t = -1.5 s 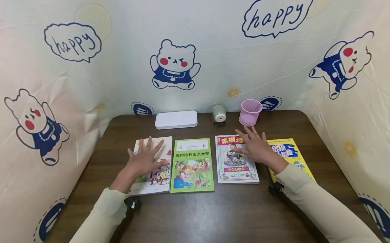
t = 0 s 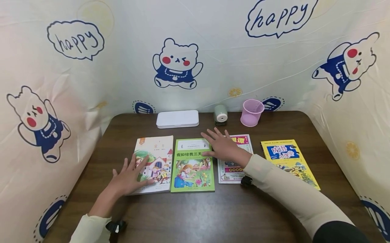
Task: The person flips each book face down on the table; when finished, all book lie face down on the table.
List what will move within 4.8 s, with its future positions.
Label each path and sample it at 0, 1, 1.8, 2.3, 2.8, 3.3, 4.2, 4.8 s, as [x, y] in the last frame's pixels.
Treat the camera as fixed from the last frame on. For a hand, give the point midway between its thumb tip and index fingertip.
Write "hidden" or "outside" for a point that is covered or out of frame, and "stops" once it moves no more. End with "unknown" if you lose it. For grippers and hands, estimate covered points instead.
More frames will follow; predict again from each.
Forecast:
white book with house illustration: [152, 163] [152, 163] [152, 163] [152, 163] [150, 164] [149, 163] [149, 160] [146, 158]
left hand: [145, 168] [135, 182] [133, 182] [133, 182] [133, 180] [130, 175] [127, 167] [125, 166]

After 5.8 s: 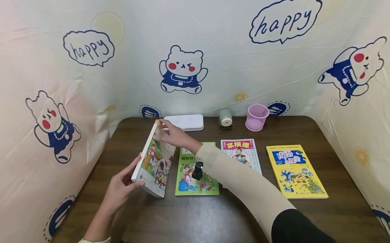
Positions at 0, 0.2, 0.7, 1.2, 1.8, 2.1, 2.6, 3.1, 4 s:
left hand: [137, 168] [137, 169] [139, 176] [150, 175] [160, 178] [162, 178] [163, 181] [162, 183] [162, 186]
right hand: [151, 128] [150, 125] [150, 128] [158, 129] [166, 134] [167, 136] [167, 140] [166, 144] [167, 147]

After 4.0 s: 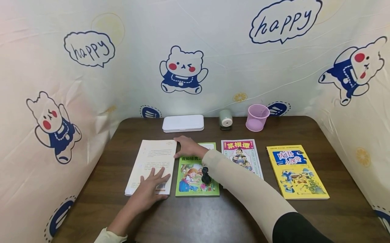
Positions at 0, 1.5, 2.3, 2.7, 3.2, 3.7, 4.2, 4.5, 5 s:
right hand: [168, 147] [179, 147] [190, 148] [196, 147] [202, 147] [207, 147] stops

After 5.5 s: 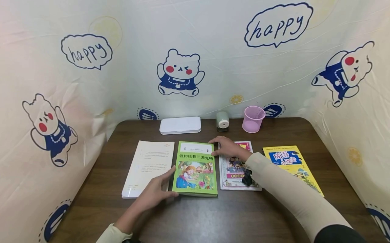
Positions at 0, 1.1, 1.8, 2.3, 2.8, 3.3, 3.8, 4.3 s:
green book: [195, 167] [193, 163] [190, 162] [188, 161] [184, 160] [180, 160] [185, 159] [189, 160]
left hand: [172, 180] [172, 171] [172, 169] [173, 169] [172, 170] [173, 173] [181, 174] [187, 174]
right hand: [204, 148] [200, 147] [187, 141] [181, 134] [177, 128] [176, 129] [181, 130] [187, 131]

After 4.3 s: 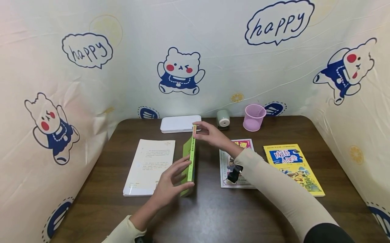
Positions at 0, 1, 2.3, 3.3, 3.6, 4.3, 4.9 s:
green book: [190, 159] [194, 162] [197, 166] stops
left hand: [187, 173] [201, 178] [197, 186] stops
right hand: [187, 130] [200, 138] [206, 146] [205, 147] [208, 147] [217, 145] [226, 145]

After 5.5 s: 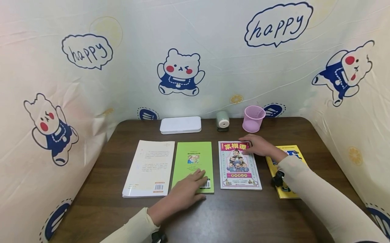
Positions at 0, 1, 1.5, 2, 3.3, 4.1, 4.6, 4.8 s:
pale book with magenta title banner: [239, 165] [239, 165] [239, 164] [239, 164] [238, 161] [234, 160] stops
left hand: [202, 187] [220, 182] [220, 181] [222, 177] [222, 166] stops
right hand: [235, 146] [243, 146] [243, 146] [242, 146] [240, 146] [229, 142] [223, 137] [222, 134]

